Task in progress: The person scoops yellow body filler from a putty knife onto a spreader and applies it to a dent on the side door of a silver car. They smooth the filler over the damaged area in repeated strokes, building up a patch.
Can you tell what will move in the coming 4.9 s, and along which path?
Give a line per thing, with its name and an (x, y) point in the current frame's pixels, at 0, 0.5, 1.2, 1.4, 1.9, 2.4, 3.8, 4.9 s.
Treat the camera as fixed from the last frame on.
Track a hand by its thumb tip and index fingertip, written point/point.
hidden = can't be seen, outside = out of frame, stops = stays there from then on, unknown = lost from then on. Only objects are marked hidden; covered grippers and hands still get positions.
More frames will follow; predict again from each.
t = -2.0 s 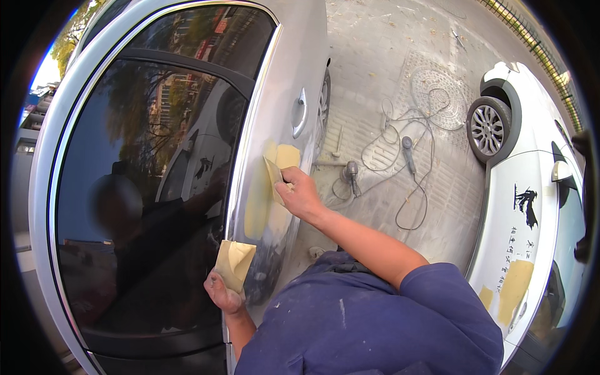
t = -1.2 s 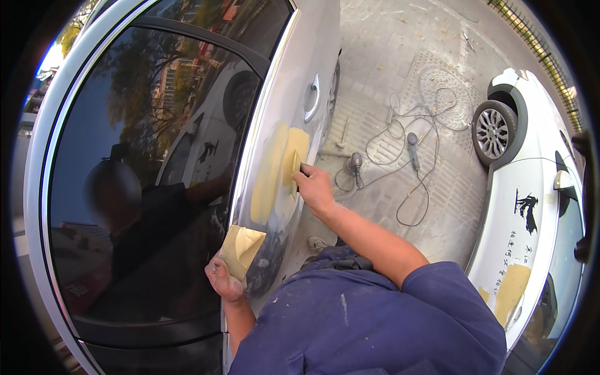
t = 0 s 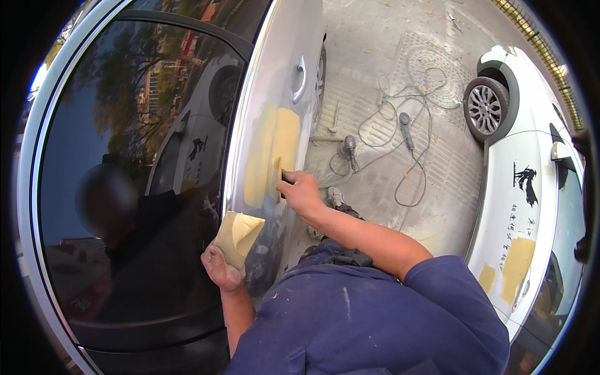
flat filler-stained spreader: (279, 178) (292, 188) (275, 189) (262, 198) (299, 181) (267, 198) (304, 151) (305, 142)
right hand: (277, 183)/(278, 180) (295, 188)/(288, 187) (272, 202)/(274, 195) (264, 210)/(268, 206) (301, 179)/(296, 178) (269, 203)/(265, 200) (307, 147)/(302, 146) (308, 138)/(304, 136)

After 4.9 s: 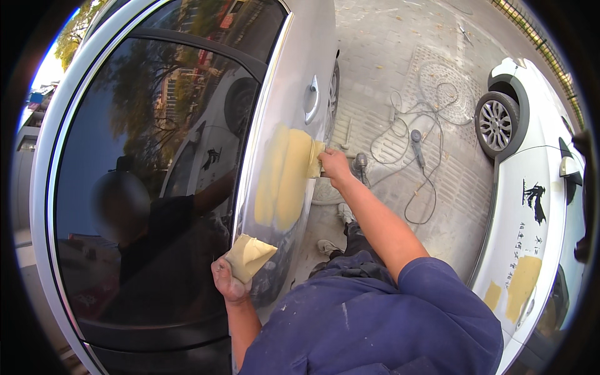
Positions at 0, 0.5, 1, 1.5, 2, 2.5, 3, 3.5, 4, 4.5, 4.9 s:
wide putty knife with mound of yellow filler: (249, 257) (250, 252) (273, 263) (244, 286) (240, 297) (242, 297) (242, 312) (245, 311) (249, 311) (252, 313) (254, 309)
flat filler-stained spreader: (316, 159) (300, 146) (288, 253) (330, 176) (313, 158) (297, 234) (319, 130) (295, 203) (316, 150) (303, 154) (285, 240)
left hand: (217, 263)/(236, 248) (219, 257)/(238, 244) (240, 265)/(258, 241) (212, 284)/(228, 267) (212, 297)/(226, 281) (213, 295)/(228, 278) (210, 315)/(227, 298) (213, 310)/(231, 293) (216, 311)/(234, 294) (219, 316)/(233, 296) (222, 311)/(234, 290)
right hand: (319, 156)/(315, 154) (305, 145)/(298, 143) (312, 268)/(290, 251) (333, 182)/(325, 169) (316, 169)/(312, 152) (305, 240)/(295, 226) (319, 139)/(316, 123) (299, 214)/(294, 194) (318, 161)/(313, 145) (306, 169)/(301, 149) (294, 248)/(283, 232)

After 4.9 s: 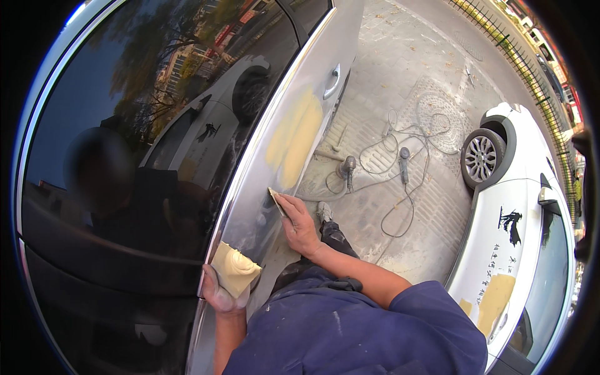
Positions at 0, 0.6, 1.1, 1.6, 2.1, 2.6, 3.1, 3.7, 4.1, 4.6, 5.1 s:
wide putty knife with mound of yellow filler: (234, 268) (265, 260) (279, 304) (314, 349) (341, 374) (346, 359) (314, 322) (219, 209) (197, 202) (208, 202) (210, 203)
flat filler-stained spreader: (278, 203) (295, 264) (272, 270) (284, 316) (325, 339) (347, 349) (343, 225) (340, 184) (308, 192) (297, 189) (298, 177)
left hand: (197, 264)/(217, 242) (219, 270)/(244, 240) (262, 334)/(258, 303) (315, 365)/(308, 351) outside outside/(332, 359) (309, 351)/(296, 323) (188, 215)/(206, 195) (170, 197)/(194, 191) (184, 190)/(210, 198) (185, 189)/(209, 198)
right hand: (286, 214)/(279, 193) (309, 274)/(281, 261) (308, 268)/(269, 260) (294, 311)/(278, 317) (315, 340)/(308, 345) (363, 333)/(351, 361) (349, 222)/(336, 221) (344, 177)/(338, 176) (311, 186)/(308, 187) (297, 184)/(293, 183) (294, 182)/(289, 182)

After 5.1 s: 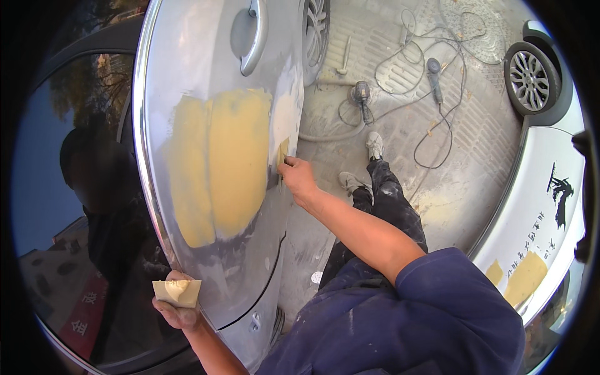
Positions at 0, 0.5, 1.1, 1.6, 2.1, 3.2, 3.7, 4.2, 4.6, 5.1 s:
flat filler-stained spreader: (282, 157) (294, 164) (287, 144) (295, 158) (293, 141) (298, 122) (281, 132) (305, 130) (292, 130) (281, 159)
right hand: (278, 168)/(274, 165) (298, 163)/(289, 158) (285, 143)/(281, 138) (298, 159)/(291, 153) (294, 141)/(288, 138) (300, 120)/(295, 118) (277, 142)/(278, 131) (306, 126)/(300, 123) (293, 129)/(287, 126) (289, 155)/(281, 144)

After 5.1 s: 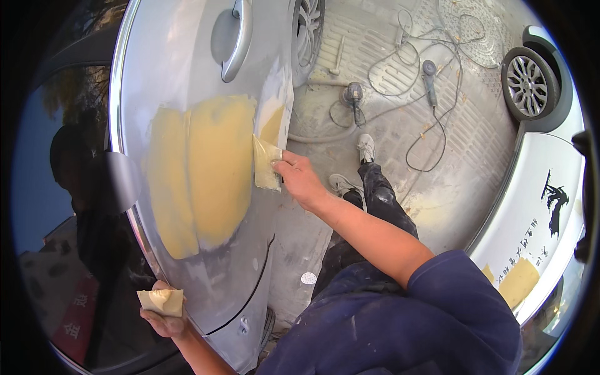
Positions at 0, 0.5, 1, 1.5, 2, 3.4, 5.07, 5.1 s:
wide putty knife with mound of yellow filler: (161, 301) (165, 309) (173, 288) (231, 283) (225, 313) (160, 252) stops
flat filler-stained spreader: (267, 164) (287, 118) (264, 135) (261, 303) (288, 323) (288, 120) (277, 95) (277, 94)
left hand: (138, 316)/(164, 291) (142, 323)/(170, 299) (148, 306)/(160, 282) (195, 296)/(216, 264) (188, 321)/(212, 293) (154, 280)/(161, 243) (155, 272)/(164, 244) (155, 273)/(164, 245)
right hand: (274, 161)/(267, 149) (289, 114)/(282, 110) (260, 148)/(263, 137) (292, 318)/(253, 292) (327, 322)/(283, 335) (289, 112)/(287, 110) (275, 97)/(275, 94) (276, 98)/(276, 94)

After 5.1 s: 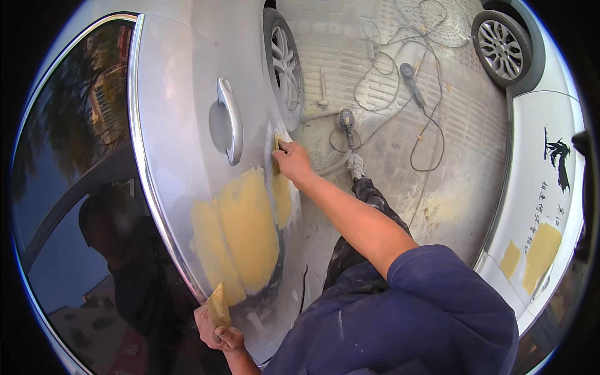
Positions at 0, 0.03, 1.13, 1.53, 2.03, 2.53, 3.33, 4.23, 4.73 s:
flat filler-stained spreader: (278, 147) (278, 147) (279, 148) (295, 168) (282, 166) (281, 202) (283, 192) (291, 197) (277, 223)
left hand: (218, 327)/(218, 303) (218, 327)/(217, 303) (218, 330)/(217, 305) (218, 328)/(216, 302) (217, 330)/(218, 303) (215, 328)/(216, 303) (215, 316)/(211, 302) (207, 333)/(197, 303) (208, 333)/(199, 301)
right hand: (277, 151)/(276, 146) (278, 151)/(277, 146) (280, 155)/(279, 149) (296, 165)/(293, 163) (284, 170)/(281, 159) (290, 204)/(284, 192) (284, 200)/(284, 186) (292, 204)/(289, 197) (279, 235)/(278, 217)

